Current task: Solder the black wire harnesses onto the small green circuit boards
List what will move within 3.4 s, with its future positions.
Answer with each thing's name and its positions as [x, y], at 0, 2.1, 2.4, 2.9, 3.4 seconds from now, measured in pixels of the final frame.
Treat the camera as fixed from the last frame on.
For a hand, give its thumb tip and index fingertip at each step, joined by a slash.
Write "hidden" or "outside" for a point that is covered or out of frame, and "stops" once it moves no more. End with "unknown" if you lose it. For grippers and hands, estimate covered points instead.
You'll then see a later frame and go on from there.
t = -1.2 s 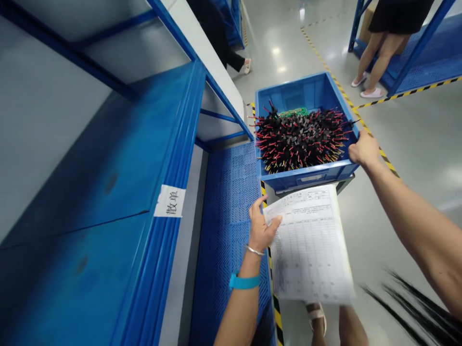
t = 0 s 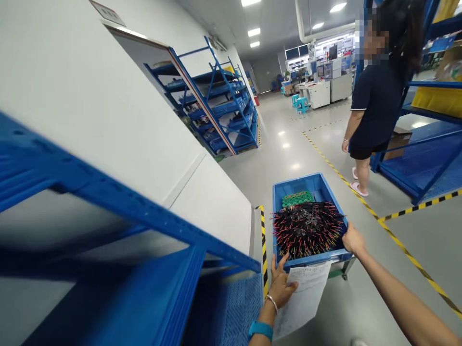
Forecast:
blue crate of wire harnesses and circuit boards: [309, 221] [268, 104] [267, 102] [268, 97] [270, 94]
green metal cart: [328, 267] [270, 107] [270, 104] [269, 99] [270, 96]
printed paper forms: [303, 296] [266, 109] [265, 105] [264, 100] [267, 97]
left hand: [294, 288]/[295, 286] [264, 108]/[264, 109] [264, 105]/[264, 105] [264, 99]/[264, 100] [266, 96]/[266, 97]
right hand: [341, 233]/[345, 229] [274, 104]/[275, 105] [273, 102]/[274, 102] [272, 98]/[273, 99] [273, 95]/[274, 96]

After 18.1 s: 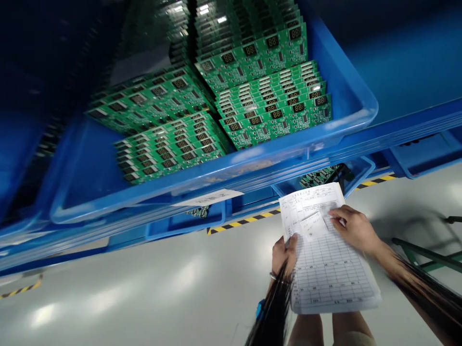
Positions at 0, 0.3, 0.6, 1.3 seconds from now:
printed paper forms: [328, 252] [333, 254] [334, 253] [342, 249]
left hand: [294, 235]/[294, 231] [297, 235]/[299, 232] [304, 233]/[301, 233] [314, 230]/[311, 230]
right hand: [335, 219]/[329, 215] [327, 215]/[322, 213] [326, 215]/[327, 218] [336, 210]/[339, 220]

